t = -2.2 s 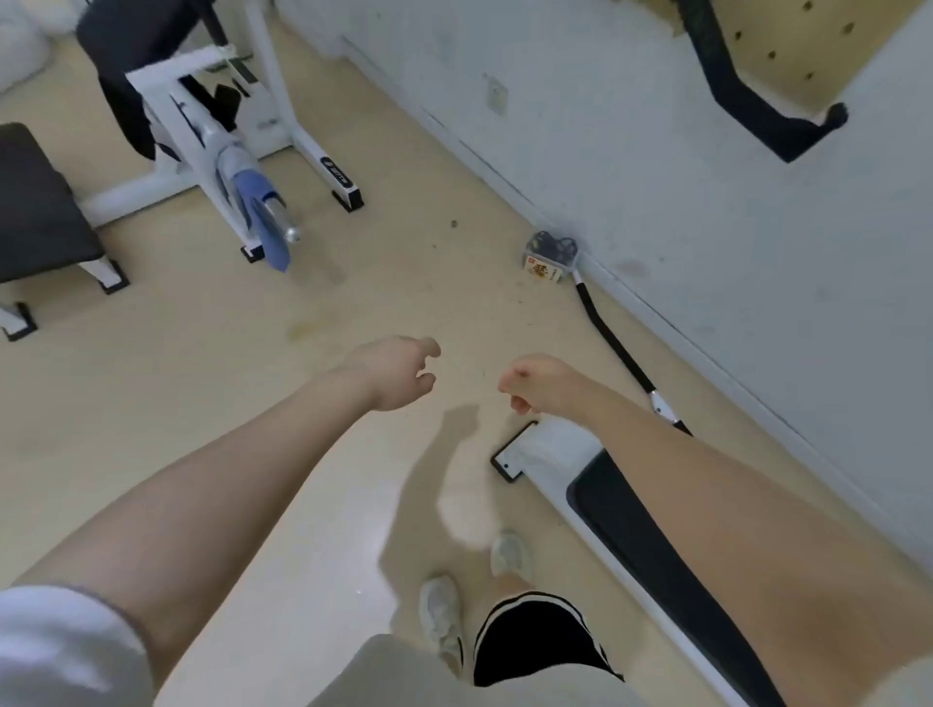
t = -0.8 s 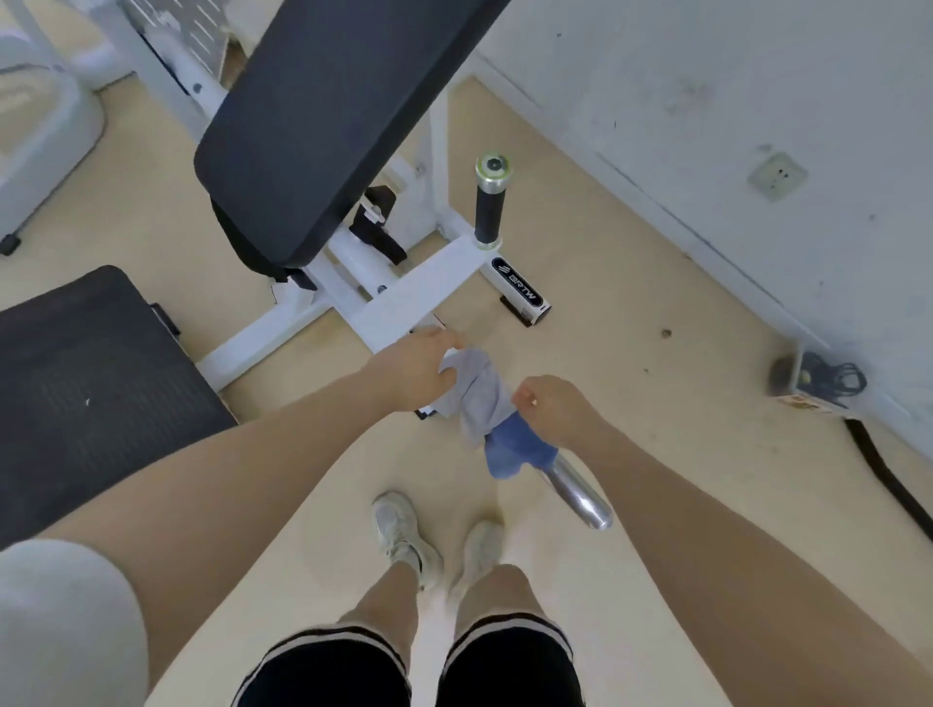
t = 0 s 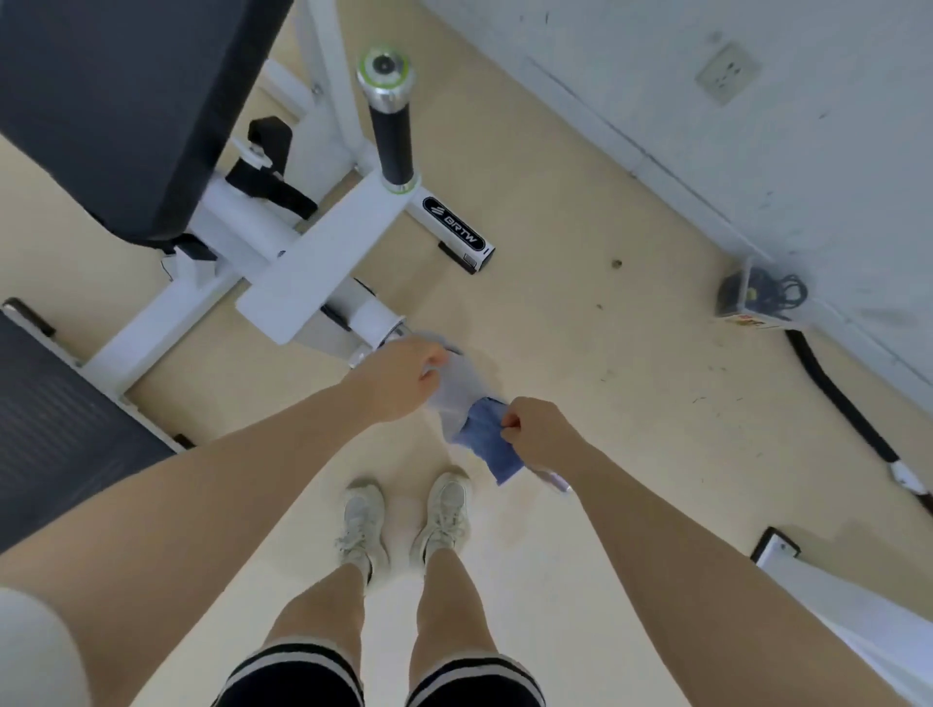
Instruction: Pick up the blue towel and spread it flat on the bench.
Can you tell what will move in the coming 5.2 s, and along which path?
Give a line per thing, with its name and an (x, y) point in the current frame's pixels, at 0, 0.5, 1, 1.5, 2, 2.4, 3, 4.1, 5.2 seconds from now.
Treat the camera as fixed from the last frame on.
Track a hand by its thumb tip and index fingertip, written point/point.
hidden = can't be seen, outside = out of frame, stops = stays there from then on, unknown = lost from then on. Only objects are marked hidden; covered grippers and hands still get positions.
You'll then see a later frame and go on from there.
blue towel: (491, 436) (510, 484) (498, 466) (535, 504) outside outside outside outside outside
gray cloth: (453, 383) (485, 439) (494, 424) (444, 395) hidden hidden hidden hidden hidden
left hand: (432, 363)/(443, 356) (456, 456)/(487, 421) (471, 433)/(492, 405) (548, 433)/(546, 449) outside outside outside outside outside
right hand: (512, 426)/(518, 437) (543, 465)/(537, 471) (531, 459)/(529, 461) (590, 479)/(586, 475) outside outside outside outside outside

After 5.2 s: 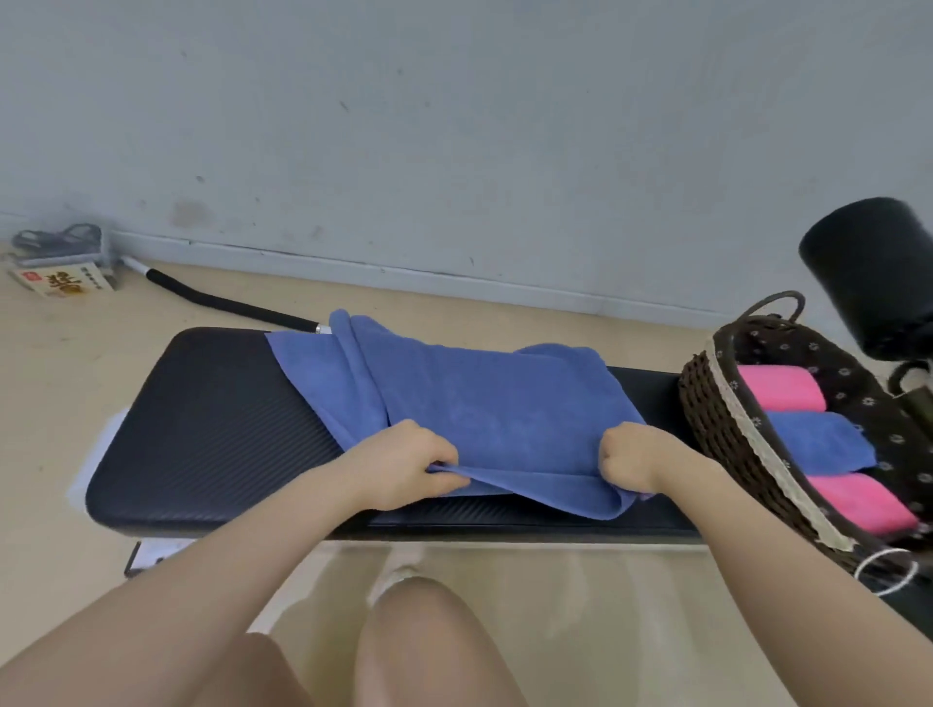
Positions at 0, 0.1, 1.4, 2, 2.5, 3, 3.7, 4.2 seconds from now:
blue towel: (474, 413) (486, 424) (407, 443) (360, 439) (381, 441) (417, 455) (405, 442) (394, 444)
left hand: (461, 474)/(423, 481) (486, 503)/(456, 513) (167, 428)/(178, 422) (105, 378)/(102, 394) (322, 370)/(333, 349) (502, 374)/(480, 338) (421, 363)/(395, 320) (372, 389)/(346, 348)
right hand: (618, 467)/(624, 481) (620, 482)/(628, 496) (306, 339)/(304, 345) (240, 308)/(227, 309) (426, 349)/(422, 319) (552, 358)/(551, 362) (425, 370)/(418, 333) (544, 430)/(555, 388)

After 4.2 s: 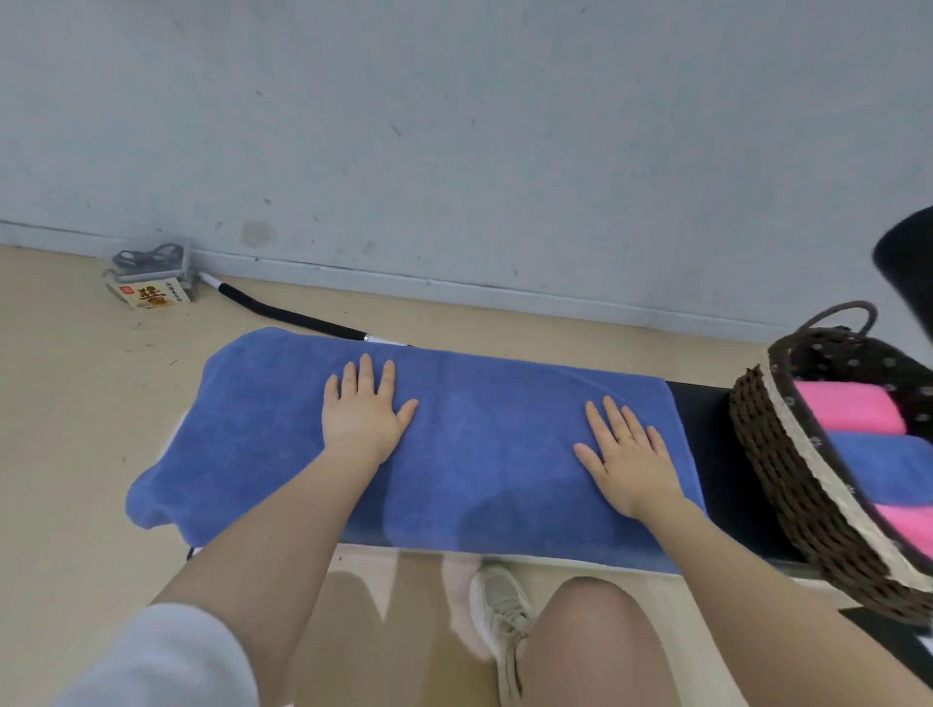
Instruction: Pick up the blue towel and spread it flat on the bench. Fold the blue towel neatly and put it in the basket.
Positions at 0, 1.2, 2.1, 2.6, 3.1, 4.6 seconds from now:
blue towel: (430, 449) (409, 467) (334, 430) (325, 463) (374, 453) (478, 495)
left hand: (410, 395)/(388, 356) (531, 482)/(562, 454) (189, 460)/(177, 503) (275, 464)/(271, 454) (370, 478)/(384, 470) (458, 340)/(481, 368)
right hand: (580, 442)/(593, 400) (577, 459)/(603, 487) (267, 456)/(282, 470) (304, 464)/(306, 469) (394, 481)/(374, 498) (473, 494)/(508, 423)

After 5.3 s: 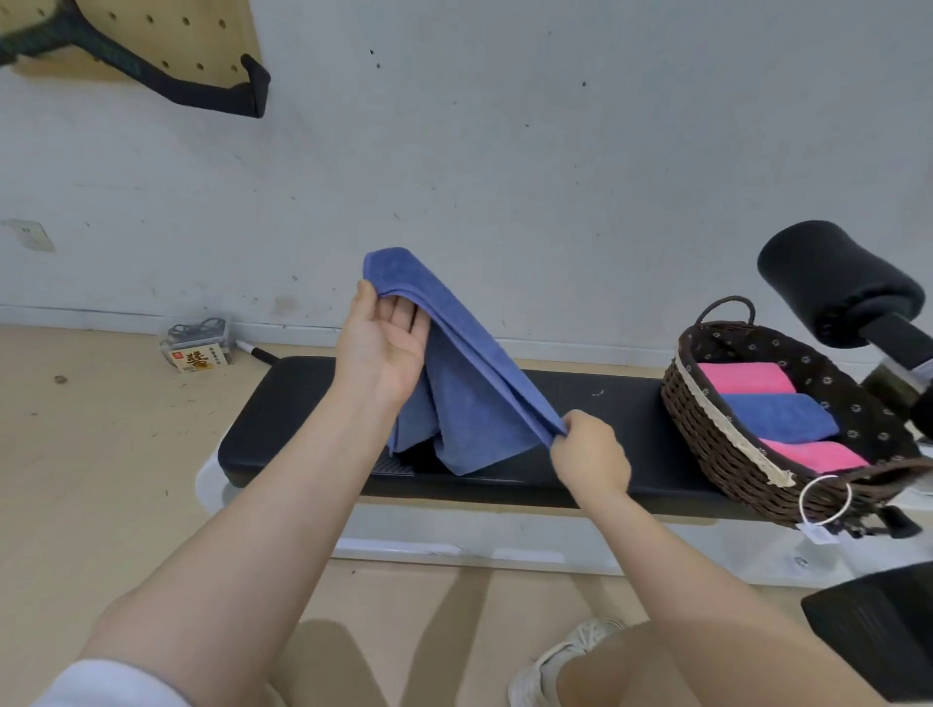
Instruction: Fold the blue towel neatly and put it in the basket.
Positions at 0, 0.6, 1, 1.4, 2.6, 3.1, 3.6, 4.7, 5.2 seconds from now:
blue towel: (466, 379) (508, 348) (508, 250) (502, 395) (507, 435) (498, 443) (505, 437) (509, 420) (509, 420)
left hand: (373, 279)/(394, 264) (369, 244)/(384, 243) (388, 219)/(392, 220) (374, 406)/(400, 400) (417, 413)/(417, 420) (432, 370)/(426, 368) (469, 400)/(460, 409) (425, 366)/(426, 377) (434, 358)/(417, 352)
right hand: (566, 437)/(561, 435) (630, 285)/(634, 268) (658, 260)/(674, 251) (629, 431)/(607, 423) (611, 429)/(605, 432) (544, 394)/(545, 376) (550, 407)/(547, 411) (597, 384)/(595, 396) (593, 385)/(606, 382)

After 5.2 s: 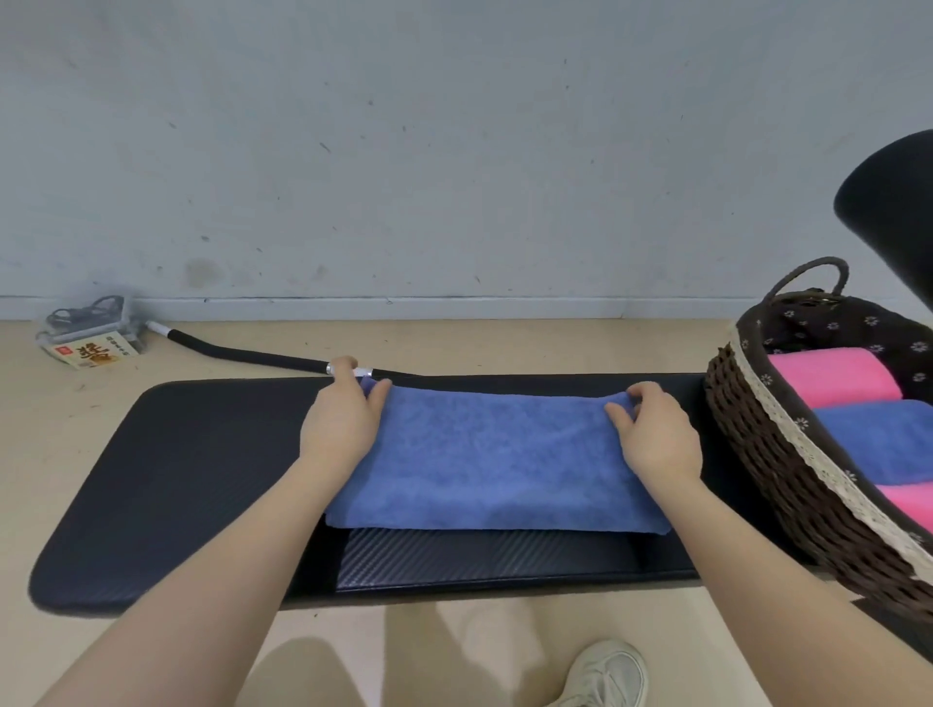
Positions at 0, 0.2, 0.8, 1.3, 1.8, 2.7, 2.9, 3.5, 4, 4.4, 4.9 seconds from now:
blue towel: (499, 459) (498, 459) (502, 493) (509, 491) (497, 493) (536, 495) (472, 503) (456, 491) (460, 497) (474, 496) (469, 490)
left hand: (381, 376)/(357, 365) (367, 406)/(333, 389) (333, 507)/(323, 478) (461, 492)/(435, 421) (489, 534)/(435, 431) (540, 458)/(552, 436) (415, 441)/(441, 432) (390, 462)/(390, 437) (452, 512)/(415, 435) (471, 551)/(456, 451) (433, 436)/(466, 430)
right hand: (615, 397)/(631, 388) (646, 441)/(651, 445) (673, 541)/(671, 512) (450, 474)/(458, 427) (623, 485)/(653, 458) (603, 436)/(595, 412) (489, 464)/(478, 442) (447, 510)/(471, 424) (460, 538)/(529, 437) (518, 507)/(525, 508) (464, 512)/(474, 484)

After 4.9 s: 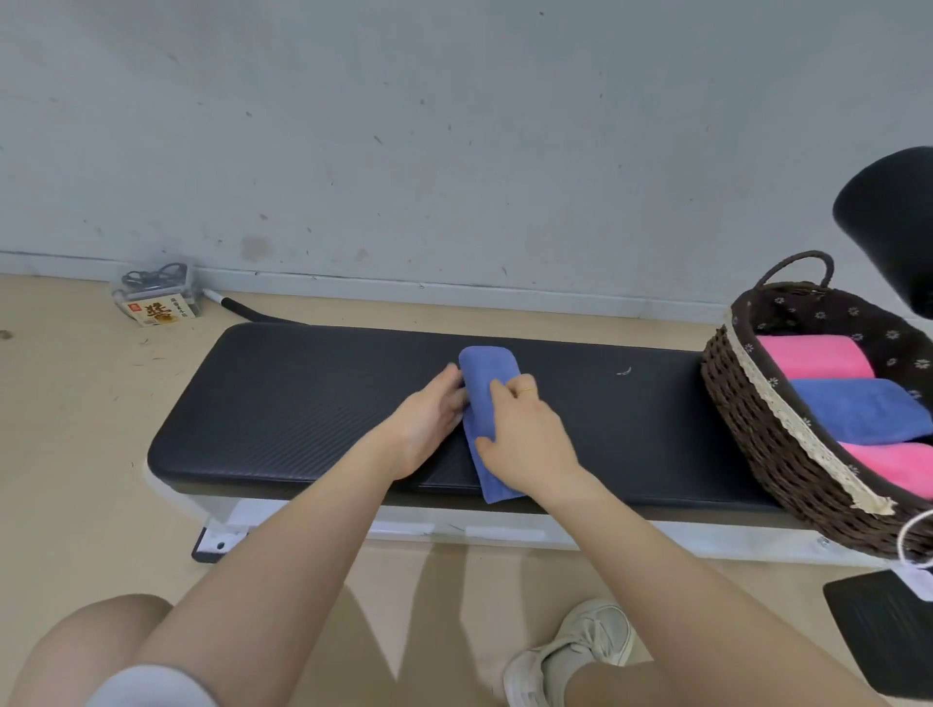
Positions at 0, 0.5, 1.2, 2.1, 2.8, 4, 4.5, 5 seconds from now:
blue towel: (491, 415) (483, 428) (652, 401) (821, 372) (822, 370) (836, 357) (826, 368) (849, 313)
left hand: (465, 369)/(491, 372) (465, 391)/(452, 335) (630, 410)/(628, 368) (778, 367)/(790, 335) (817, 397)/(769, 397) (800, 315)/(800, 306) (804, 376)/(761, 349) (806, 307)/(787, 289)
right hand: (486, 429)/(495, 410) (472, 447)/(506, 434) (704, 413)/(702, 372) (860, 358)/(892, 351) (885, 402)/(828, 372) (915, 321)/(885, 307) (873, 378)/(859, 346) (872, 297)/(843, 281)

